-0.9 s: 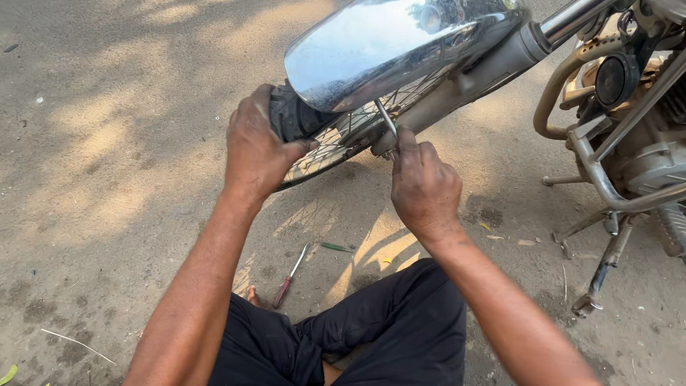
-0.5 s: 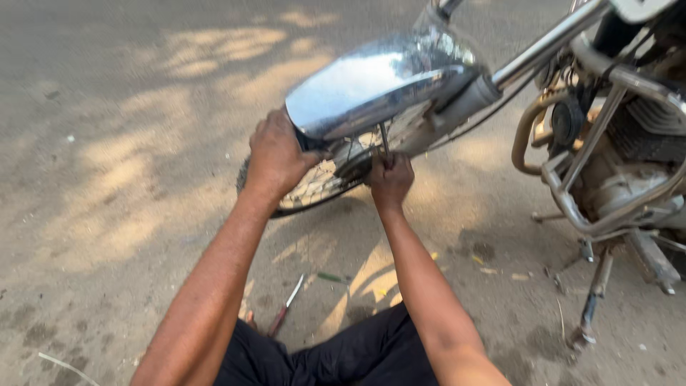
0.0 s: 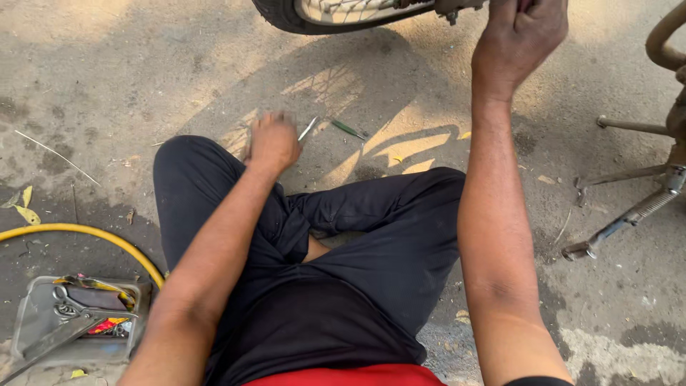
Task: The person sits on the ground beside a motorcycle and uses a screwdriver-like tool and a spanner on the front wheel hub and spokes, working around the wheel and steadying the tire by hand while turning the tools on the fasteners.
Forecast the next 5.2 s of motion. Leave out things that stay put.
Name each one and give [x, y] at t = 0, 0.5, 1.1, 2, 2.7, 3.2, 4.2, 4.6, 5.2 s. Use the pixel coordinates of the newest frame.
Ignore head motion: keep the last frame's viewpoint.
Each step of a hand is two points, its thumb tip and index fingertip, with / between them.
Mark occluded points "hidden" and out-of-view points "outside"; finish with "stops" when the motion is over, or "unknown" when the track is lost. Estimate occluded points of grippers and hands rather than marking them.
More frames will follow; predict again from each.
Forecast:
red-handled screwdriver: [301, 136] [298, 129] [346, 48] outside outside outside outside outside outside
left hand: [296, 140]/[290, 119] [298, 141]/[296, 143] [306, 75]/[300, 44] [328, 1]/outside outside/[350, 6] [411, 11]/[393, 15] [386, 57]/[378, 40] [374, 54]/[367, 37] [376, 13]/[371, 17]
right hand: outside/[517, 23] outside/[502, 6] [464, 3]/[485, 25] [448, 6]/[476, 21] outside outside outside outside outside

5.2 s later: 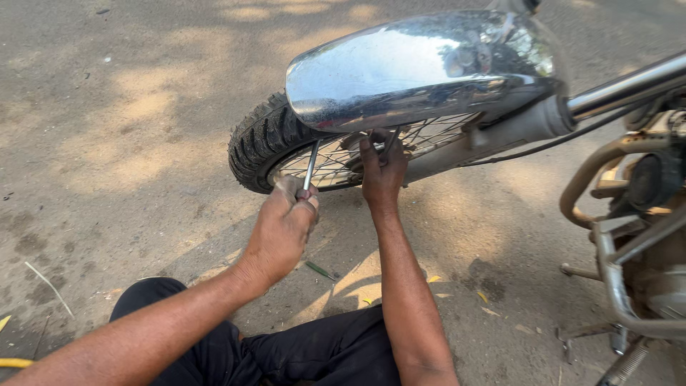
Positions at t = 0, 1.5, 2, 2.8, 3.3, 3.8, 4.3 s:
red-handled screwdriver: [308, 182] [270, 178] [263, 179] [266, 172] [281, 179] [289, 191] [333, 171]
red-handled screwdriver: [389, 145] [359, 168] [374, 166] [361, 170] [364, 167] [382, 150] [393, 139]
left hand: [314, 199]/[313, 200] [271, 190]/[277, 189] [257, 199]/[252, 198] [260, 188]/[261, 190] [292, 192]/[289, 194] [312, 183]/[307, 194] [347, 192]/[339, 190]
right hand: [365, 139]/[369, 132] [337, 189]/[359, 186] [352, 188]/[371, 187] [336, 192]/[358, 192] [342, 187]/[359, 191] [354, 148]/[383, 126] [370, 130]/[380, 128]

